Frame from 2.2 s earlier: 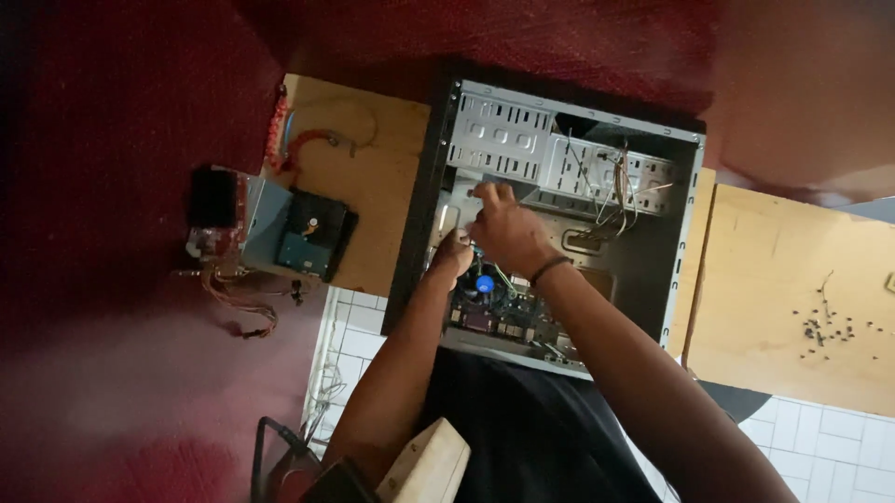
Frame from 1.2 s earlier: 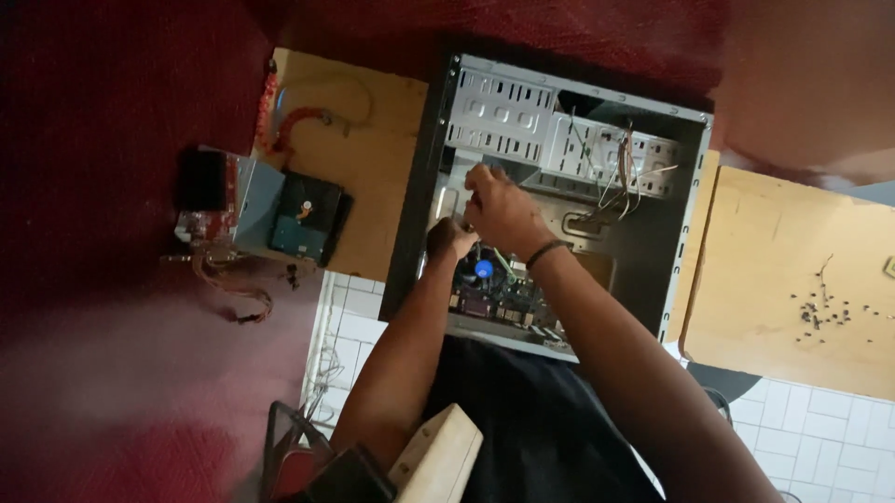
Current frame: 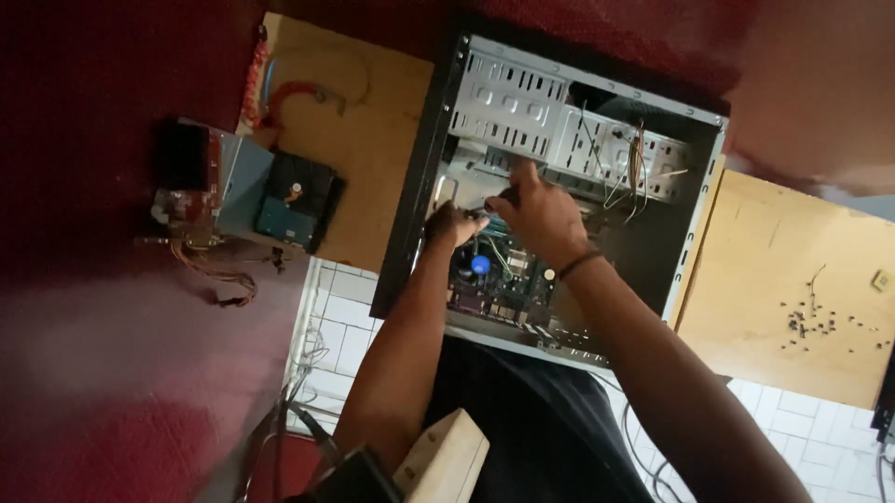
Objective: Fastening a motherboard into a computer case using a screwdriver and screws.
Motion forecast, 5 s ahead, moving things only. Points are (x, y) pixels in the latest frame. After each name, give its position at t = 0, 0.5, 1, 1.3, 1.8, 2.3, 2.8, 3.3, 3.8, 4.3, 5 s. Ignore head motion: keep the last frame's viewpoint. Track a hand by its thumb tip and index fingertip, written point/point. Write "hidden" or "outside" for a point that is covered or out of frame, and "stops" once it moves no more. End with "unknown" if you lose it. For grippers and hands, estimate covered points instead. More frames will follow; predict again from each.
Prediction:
black screwdriver with red cap: (501, 201) (713, 293) (753, 334) (752, 338) (750, 338) (749, 337) (746, 334) (769, 406) (720, 386) (689, 336) (765, 397)
left hand: (484, 218)/(461, 217) (482, 220)/(464, 233) (463, 207)/(461, 230) (461, 202)/(464, 225) (469, 201)/(465, 221) (469, 201)/(463, 222) (470, 223)/(460, 230) (464, 195)/(455, 204) (652, 339)/(646, 355) (637, 345)/(621, 349) (660, 334)/(645, 326)
right hand: (490, 202)/(516, 183) (757, 317)/(762, 307) (801, 364)/(806, 360) (800, 365)/(805, 360) (796, 362)/(801, 357) (793, 360)/(801, 356) (789, 357)/(797, 353) (788, 401)/(785, 396) (693, 372)/(705, 360) (682, 330)/(672, 319) (782, 359)/(776, 358)

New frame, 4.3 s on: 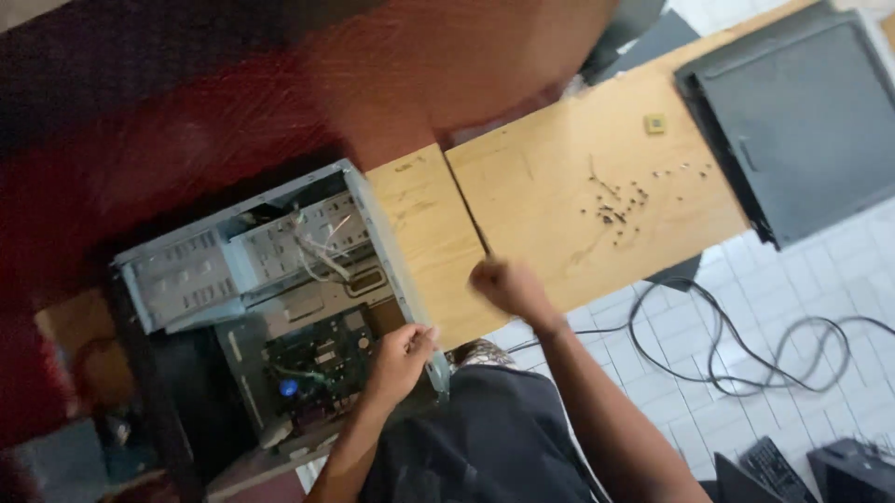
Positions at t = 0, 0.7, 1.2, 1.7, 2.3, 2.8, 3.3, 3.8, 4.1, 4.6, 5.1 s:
black screwdriver with red cap: (492, 284) (599, 278) (675, 252) (700, 255) (652, 273) (481, 354) (445, 347) (447, 368) (473, 355) (614, 273) (647, 263)
left hand: (435, 332)/(436, 341) (434, 316)/(425, 315) (424, 301)/(419, 320) (422, 298)/(421, 323) (454, 312)/(431, 319) (454, 323)/(464, 298) (422, 337)/(421, 311) (439, 339)/(421, 294) (465, 343)/(444, 276) (419, 295)/(414, 284) (375, 295)/(377, 290)
right hand: (479, 285)/(473, 280) (588, 238)/(585, 239) (696, 211)/(701, 207) (720, 213)/(721, 212) (693, 231)/(683, 229) (490, 308)/(485, 311) (438, 321)/(449, 322) (439, 339)/(443, 327) (456, 339)/(461, 338) (617, 225)/(614, 233) (639, 237)/(642, 237)

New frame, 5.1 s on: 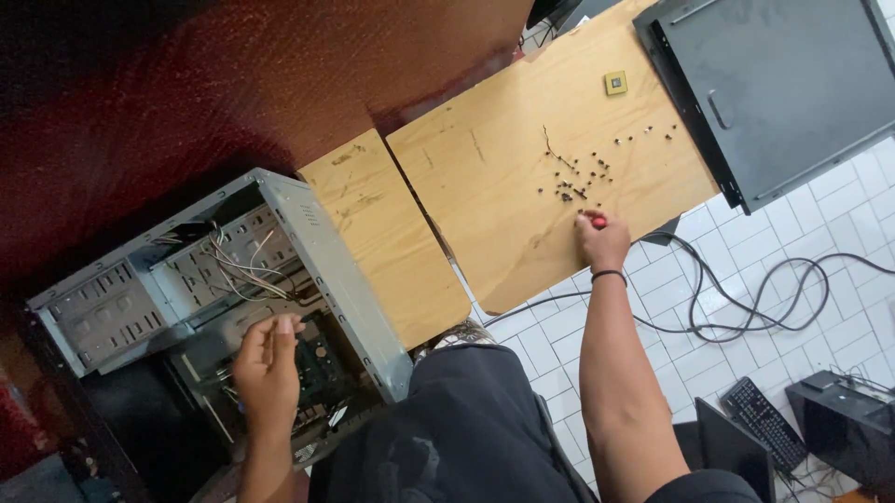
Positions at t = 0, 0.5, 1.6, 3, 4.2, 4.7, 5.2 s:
black screwdriver with red cap: (592, 245) (581, 267) (510, 361) (599, 313) (527, 268) (410, 353) (429, 360)
small screw: hidden hidden hidden hidden hidden (377, 339) (265, 385)
left hand: (287, 327)/(291, 319) (315, 329)/(322, 323) (399, 328)/(417, 327) (325, 322)/(340, 323) (377, 297)/(389, 297) (378, 337)/(391, 331) (257, 391)/(277, 399)
right hand: (581, 219)/(585, 218) (578, 225)/(578, 224) (525, 334)/(512, 312) (567, 278)/(574, 279) (499, 256)/(489, 242) (368, 359)/(366, 351) (522, 338)/(488, 292)

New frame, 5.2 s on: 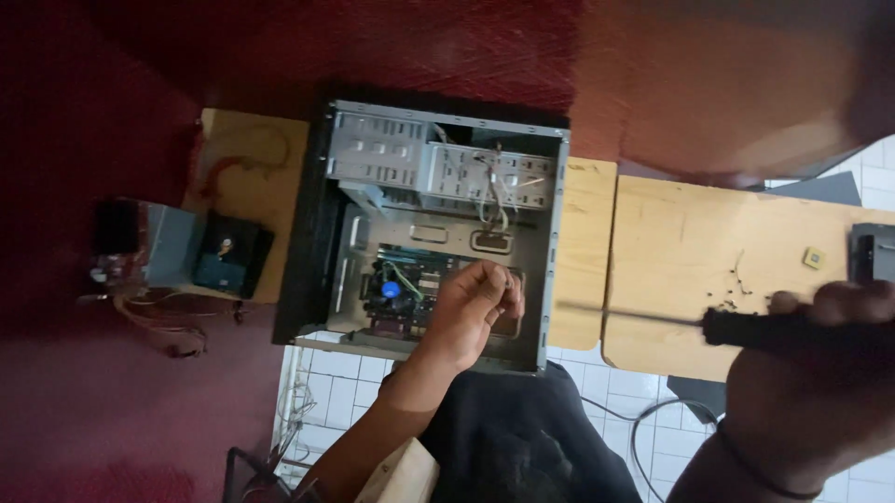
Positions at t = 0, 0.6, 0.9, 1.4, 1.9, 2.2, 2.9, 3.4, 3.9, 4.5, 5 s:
black screwdriver with red cap: (741, 330) (589, 292) (568, 292) (553, 294) (528, 292) (511, 286) (504, 281) (502, 282) (495, 276) (504, 238) (444, 233)
small screw: (505, 275) (457, 270) (443, 260) (434, 256) (423, 246) (421, 240) (403, 232) (405, 230) (398, 229) (414, 213) (396, 239)
left hand: (498, 275)/(502, 292) (447, 265)/(451, 271) (435, 257)/(441, 261) (424, 254)/(434, 254) (408, 241)/(425, 243) (404, 235)/(419, 238) (384, 230)/(399, 228) (394, 230)/(405, 227) (384, 228)/(401, 224) (403, 277)/(403, 269) (451, 322)/(427, 281)
right hand: outside/(880, 304) (711, 299)/(693, 288) (681, 311)/(670, 295) (660, 319)/(651, 301) (601, 330)/(615, 308) (562, 334)/(600, 306) (552, 320)/(586, 307) (544, 324)/(579, 313) (538, 314)/(568, 300) (555, 249)/(567, 242) (458, 236)/(468, 216)

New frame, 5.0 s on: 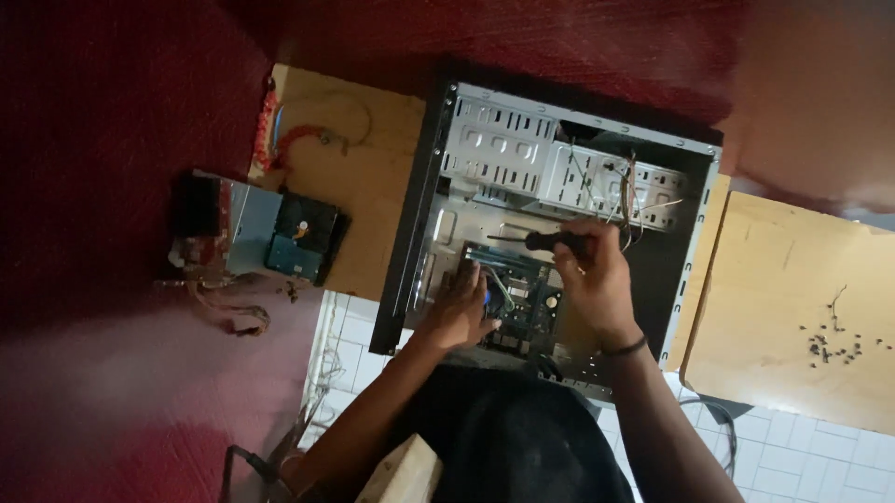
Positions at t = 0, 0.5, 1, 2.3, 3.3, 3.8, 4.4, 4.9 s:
black screwdriver with red cap: (544, 242) (507, 233) (512, 228) (495, 230) (479, 223) (472, 218) (475, 214) (473, 209)
small screw: (488, 236) (468, 237) (474, 233) (460, 234) hidden hidden hidden hidden
left hand: (501, 321)/(482, 272) (498, 318)/(487, 275) (494, 309)/(487, 274) (497, 306)/(484, 276) (497, 303)/(486, 274) (497, 296)/(487, 270) (498, 291)/(487, 268) (495, 289)/(484, 268)
right hand: (559, 248)/(576, 230) (518, 239)/(524, 217) (523, 233)/(531, 211) (504, 236)/(506, 212) (476, 231)/(475, 209) (462, 220)/(471, 202) (462, 219)/(474, 186) (466, 212)/(473, 187)

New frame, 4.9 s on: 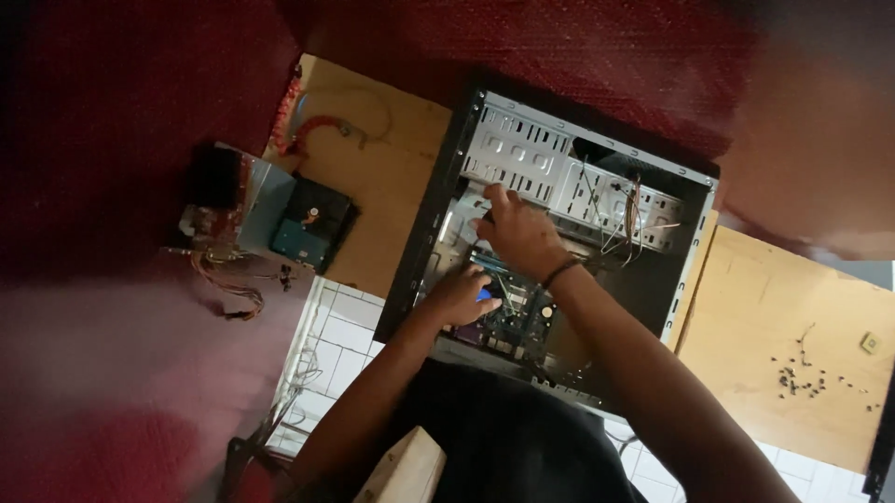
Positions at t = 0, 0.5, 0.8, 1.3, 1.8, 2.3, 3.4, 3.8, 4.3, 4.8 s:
left hand: (499, 302)/(488, 282) (498, 297)/(487, 280) (498, 298)/(486, 281) (496, 299)/(486, 282) (497, 299)/(486, 282) (491, 298)/(481, 283) (458, 215)/(473, 240) (465, 234)/(458, 228) (468, 236)/(461, 222) (467, 230)/(470, 244)
right hand: (481, 223)/(490, 200) (488, 231)/(491, 197) (487, 236)/(494, 203) (483, 231)/(487, 199) (483, 224)/(494, 199) (487, 227)/(501, 203) (477, 227)/(493, 211) (476, 233)/(484, 226) (472, 222)/(493, 211) (468, 232)/(482, 214)

